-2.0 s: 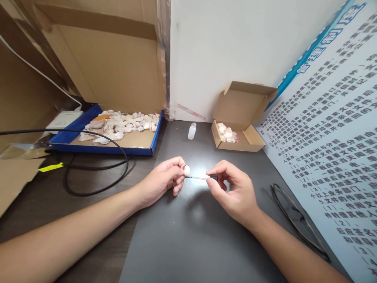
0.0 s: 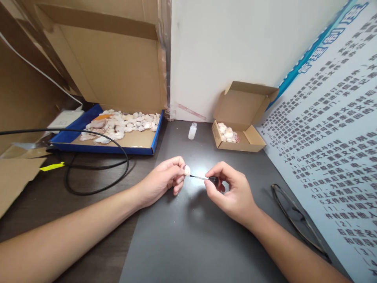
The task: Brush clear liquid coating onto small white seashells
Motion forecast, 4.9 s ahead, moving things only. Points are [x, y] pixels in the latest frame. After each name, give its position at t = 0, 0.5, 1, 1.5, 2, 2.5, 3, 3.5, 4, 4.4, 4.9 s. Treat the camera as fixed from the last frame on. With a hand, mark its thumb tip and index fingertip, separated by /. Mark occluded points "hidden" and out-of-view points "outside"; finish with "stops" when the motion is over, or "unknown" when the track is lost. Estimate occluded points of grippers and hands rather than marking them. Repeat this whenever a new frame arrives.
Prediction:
small brush with black cap handle: [203, 178] [204, 177] [205, 176] [206, 177] [205, 178] [204, 178] [205, 175] [207, 172] [231, 166] [238, 156] [228, 158]
small white seashell: [187, 171] [187, 170] [187, 170] [187, 170] [187, 170] [187, 170] [187, 170] [188, 172] [201, 159] [225, 131] hidden
left hand: [187, 171]/[182, 173] [187, 172]/[182, 173] [187, 172]/[184, 173] [187, 172]/[183, 173] [187, 172]/[183, 173] [187, 172]/[183, 173] [188, 172]/[184, 174] [189, 173]/[185, 175] [202, 159]/[198, 160] [228, 132]/[225, 133] [231, 128]/[225, 135]
right hand: [206, 182]/[208, 181] [207, 181]/[208, 180] [208, 181]/[209, 179] [209, 182]/[211, 179] [209, 182]/[211, 179] [208, 182]/[211, 178] [210, 181]/[212, 177] [210, 177]/[214, 174] [243, 166]/[243, 166] [251, 155]/[241, 156] [240, 157]/[234, 157]

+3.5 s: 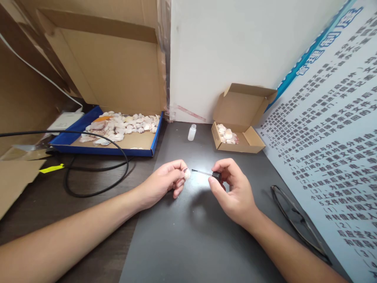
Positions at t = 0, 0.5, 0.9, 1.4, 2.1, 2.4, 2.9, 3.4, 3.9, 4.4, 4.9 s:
small brush with black cap handle: [207, 174] [230, 167] [237, 157] [227, 159] [220, 159] [216, 160] [215, 160] [214, 162] [216, 148] [201, 118] [198, 118]
small white seashell: [187, 174] [200, 161] [224, 132] hidden hidden hidden hidden hidden hidden hidden hidden
small white seashell: hidden hidden hidden hidden hidden hidden hidden [149, 128] [185, 166] [184, 171] [184, 174]
left hand: [189, 174]/[184, 177] [201, 160]/[197, 162] [227, 133]/[225, 134] [230, 130]/[224, 136] [137, 127]/[132, 128] [120, 141]/[123, 140] [119, 144]/[124, 139] [149, 134]/[152, 131] [190, 168]/[184, 167] [187, 176]/[185, 174] [187, 177]/[186, 175]
right hand: [210, 178]/[214, 175] [242, 167]/[242, 167] [250, 157]/[241, 158] [239, 159]/[233, 159] [232, 157]/[228, 160] [229, 158]/[226, 159] [227, 160]/[225, 160] [225, 161]/[224, 161] [226, 148]/[225, 146] [204, 115]/[203, 115] [197, 116]/[197, 115]

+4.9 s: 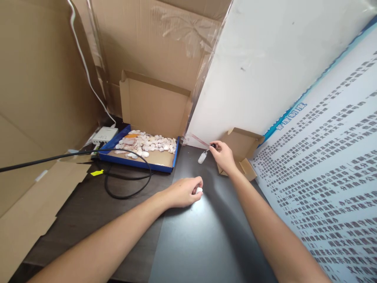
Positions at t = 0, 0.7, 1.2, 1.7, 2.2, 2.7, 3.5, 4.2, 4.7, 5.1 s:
small brush with black cap handle: [211, 148] [210, 148] [209, 148] [209, 148] [209, 147] [216, 147] [212, 180] [215, 177] [212, 186] [211, 189]
left hand: [202, 193]/[199, 191] [201, 194]/[199, 192] [201, 194]/[199, 192] [201, 194]/[200, 193] [201, 194]/[200, 193] [201, 190]/[201, 186] [206, 187]/[200, 184] [207, 188]/[198, 185] [209, 199]/[200, 197] [207, 198]/[198, 197]
right hand: [210, 147]/[209, 145] [211, 146]/[209, 145] [210, 146]/[208, 145] [211, 145]/[209, 145] [210, 144]/[209, 143] [221, 144]/[219, 144] [219, 182]/[215, 179] [219, 184]/[215, 175] [218, 191]/[214, 183] [219, 193]/[213, 187]

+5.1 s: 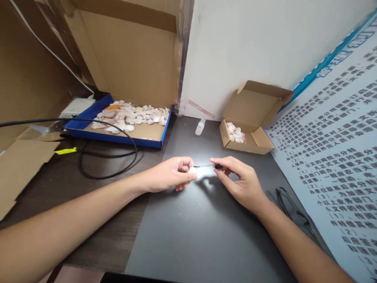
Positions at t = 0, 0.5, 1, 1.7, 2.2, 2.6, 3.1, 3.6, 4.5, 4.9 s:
right hand: [219, 171]/[210, 163] [220, 171]/[211, 165] [221, 169]/[212, 163] [221, 172]/[211, 167] [223, 168]/[214, 164] [222, 169]/[213, 166] [221, 171]/[211, 165] [221, 170]/[210, 166] [218, 170]/[219, 166] [219, 171]/[220, 167]

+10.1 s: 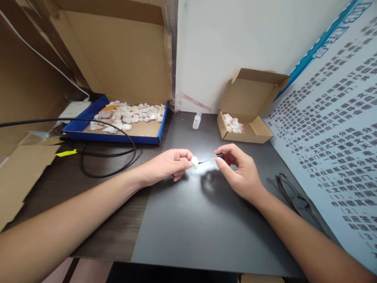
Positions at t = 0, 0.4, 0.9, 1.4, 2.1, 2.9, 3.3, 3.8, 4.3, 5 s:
right hand: [217, 160]/[216, 157] [217, 161]/[217, 158] [219, 162]/[218, 159] [217, 160]/[217, 155] [218, 162]/[219, 159] [219, 159]/[226, 160] [218, 160]/[224, 162] [219, 159]/[221, 157] [216, 161]/[219, 158] [217, 164]/[222, 161]

